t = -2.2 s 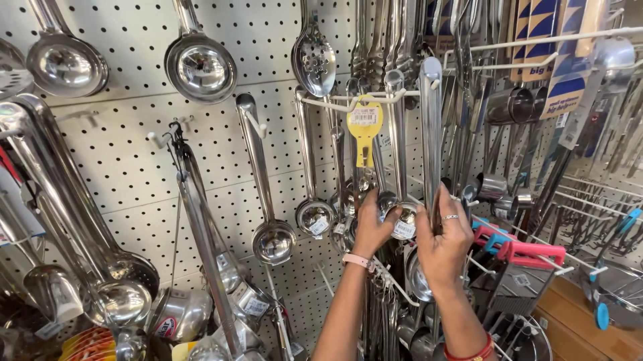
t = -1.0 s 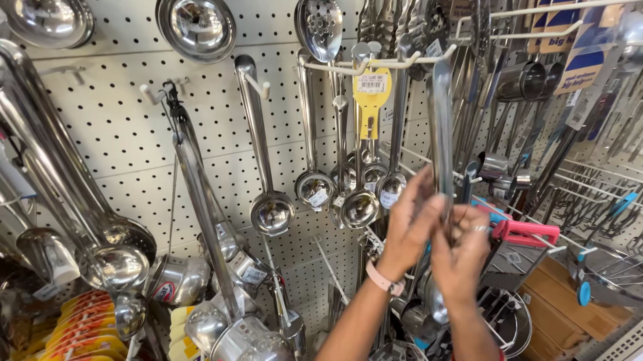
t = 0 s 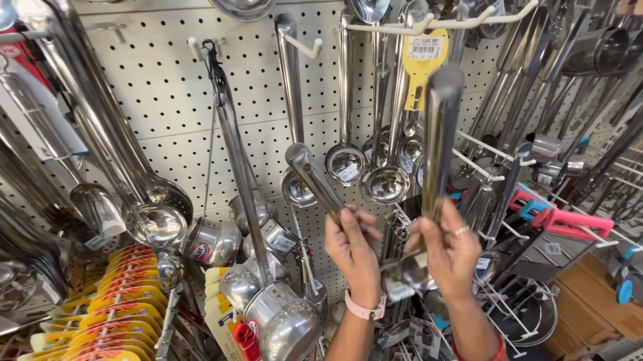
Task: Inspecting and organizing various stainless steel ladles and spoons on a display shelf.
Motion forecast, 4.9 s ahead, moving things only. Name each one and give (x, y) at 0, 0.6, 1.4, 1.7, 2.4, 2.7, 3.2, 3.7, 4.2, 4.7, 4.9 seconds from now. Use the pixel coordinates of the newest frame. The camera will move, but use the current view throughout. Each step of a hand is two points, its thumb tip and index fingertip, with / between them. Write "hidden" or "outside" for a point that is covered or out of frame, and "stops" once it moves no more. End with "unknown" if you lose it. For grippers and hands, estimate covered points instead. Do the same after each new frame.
steel ladle with white sticker: (434, 180) (429, 142) (352, 108) (347, 102) stops
steel ladle with barcode sticker: (347, 221) (348, 239) (343, 243) (337, 243) (402, 205) (404, 147) (402, 142) (381, 132) (351, 116) (343, 111) (347, 110)
left hand: (352, 213)/(366, 211) (354, 231)/(366, 231) (353, 240)/(366, 240) (347, 240)/(361, 239) (403, 268)/(389, 256) (377, 247)/(377, 226) (386, 249)/(383, 219) (398, 243)/(377, 205) (360, 194)/(343, 182) (348, 183)/(345, 188) (356, 183)/(345, 187)
right hand: (423, 221)/(430, 193) (425, 169)/(443, 132) (349, 117)/(360, 94) (352, 121)/(364, 96) (412, 196)/(407, 180) (415, 110)/(432, 75) (413, 80)/(432, 48) (379, 75)/(387, 50) (350, 71)/(359, 44) (345, 85)/(358, 51) (348, 100)/(359, 56)

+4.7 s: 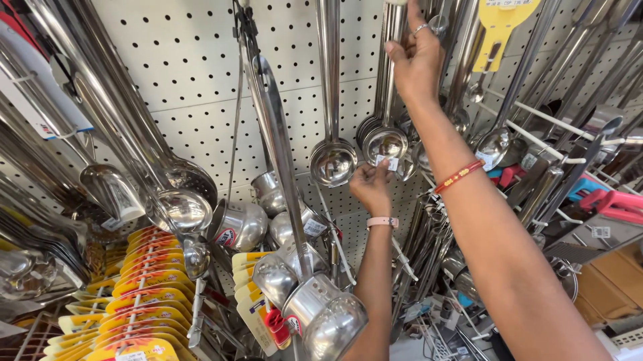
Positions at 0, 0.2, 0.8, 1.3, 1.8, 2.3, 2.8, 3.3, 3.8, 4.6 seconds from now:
steel ladle with barcode sticker: (391, 75) (398, 74) (390, 73) (400, 65) stops
plain steel ladle: (470, 71) (470, 71) (470, 71) (470, 71) (470, 71) (454, 81) (452, 79) (506, 88) (518, 101) (562, 99)
small spoon on yellow card: (495, 38) (495, 38) (495, 38) (495, 38) (495, 38) (495, 38) (495, 38) (495, 38) (495, 38) (583, 30)
small steel ladle with barcode sticker: (519, 72) (519, 72) (519, 72) (519, 72) (519, 72) (531, 70) (530, 68) (538, 67) (550, 53) (550, 53)
left hand: (384, 159)/(379, 164) (395, 159)/(381, 163) (381, 166)/(365, 160) (381, 186)/(368, 175) (416, 184)/(391, 167) (415, 174)/(403, 161) (395, 168)/(387, 157) (452, 200)/(452, 156) (465, 199)/(463, 169) (462, 203)/(472, 180)
right hand: (391, 44)/outside (394, 62)/(418, 5) (373, 124)/(394, 97) (380, 138)/(408, 110) (452, 192)/(455, 179) (494, 155)/(510, 135) (485, 153)/(519, 117) (503, 133)/(508, 118) (518, 77)/(542, 45) (579, 42)/(589, 34)

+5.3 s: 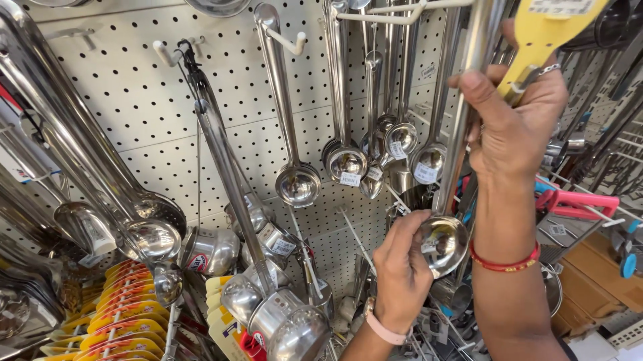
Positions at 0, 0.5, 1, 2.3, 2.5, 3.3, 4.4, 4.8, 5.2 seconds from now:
plain steel ladle: (462, 125) (507, 122) (502, 110) (463, 95) (458, 88) (450, 91) (449, 110) (450, 108) (433, 111)
small spoon on yellow card: (532, 55) (594, 70) (572, 56) (497, 39) (483, 38) (481, 54) (486, 182) (435, 196) (429, 212)
left hand: (409, 242)/(425, 212) (429, 215)/(443, 193) (444, 210)/(455, 184) (430, 187)/(440, 155) (427, 185)/(433, 151) (419, 174)/(415, 147) (422, 206)/(416, 181) (410, 214)/(401, 190) (403, 216)/(407, 205)
right hand: (467, 77)/(499, 38) (531, 80)/(546, 77) (515, 66)/(538, 40) (460, 53)/(475, 30) (454, 52)/(461, 48) (448, 77)/(459, 71) (452, 176)/(460, 171) (437, 200)/(431, 195) (438, 219)/(431, 211)

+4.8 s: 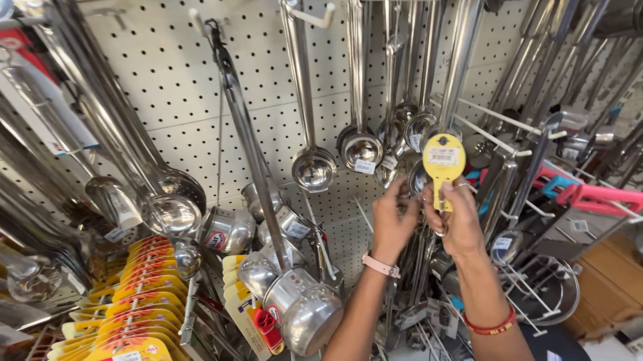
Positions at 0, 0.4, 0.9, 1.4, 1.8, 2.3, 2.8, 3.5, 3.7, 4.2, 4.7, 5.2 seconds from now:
plain steel ladle: (454, 85) (437, 108) stops
small spoon on yellow card: (442, 180) (435, 197) (400, 221) (386, 251) (347, 255) (317, 273) (279, 302) (138, 351) (49, 341) outside outside outside
left hand: (416, 199)/(409, 176) (410, 200)/(414, 191) (402, 220)/(404, 216) (380, 264)/(380, 248) (352, 285)/(325, 261) (320, 307)/(295, 290) (258, 316)/(242, 294) (91, 347)/(96, 322) (4, 330)/(13, 292) outside outside unknown
right hand: (443, 184)/(437, 180) (444, 204)/(437, 197) (413, 237)/(410, 226) (399, 274)/(397, 253) (358, 282)/(351, 261) (339, 287)/(333, 264) (309, 310)/(303, 283) (204, 344)/(207, 311) (134, 344)/(139, 307) outside outside unknown

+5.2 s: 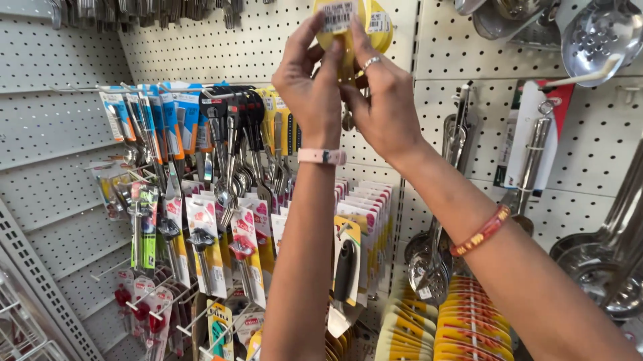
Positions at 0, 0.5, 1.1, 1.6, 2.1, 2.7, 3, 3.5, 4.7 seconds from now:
small spoon on yellow card: (343, 48) (334, 23) (341, 39) (348, 43) (393, 40) hidden hidden hidden hidden
left hand: (338, 40)/(318, 13) outside (337, 28)/(326, 2) (348, 73)/(337, 46) (429, 189)/(421, 162) outside outside outside outside
right hand: (348, 84)/(359, 18) (336, 46)/outside (335, 64)/(354, 4) (360, 99)/(365, 49) (454, 197)/(463, 168) outside outside outside unknown

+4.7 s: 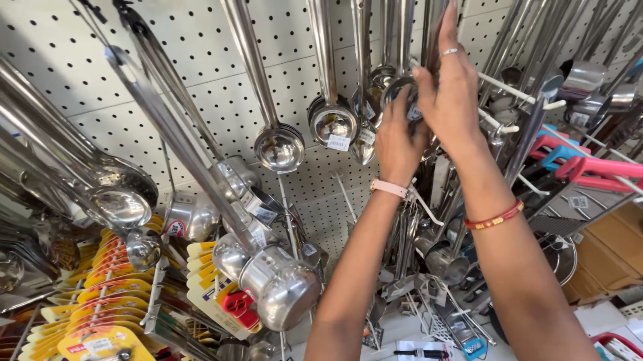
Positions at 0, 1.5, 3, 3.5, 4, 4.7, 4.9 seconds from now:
plain steel ladle: (430, 55) (462, 89) (415, 111) (395, 97) (394, 91) (396, 83) (396, 71)
left hand: (421, 124)/(404, 85) (452, 171)/(386, 143) (395, 201)/(392, 198) (380, 193)/(381, 187) (381, 199)/(384, 184) (387, 189)/(391, 173) (385, 185)/(388, 170)
right hand: (422, 68)/(458, 5) (454, 80)/(494, 29) (398, 162)/(432, 102) (380, 135)/(409, 71) (381, 127)/(407, 62) (381, 132)/(406, 70) (379, 124)/(404, 64)

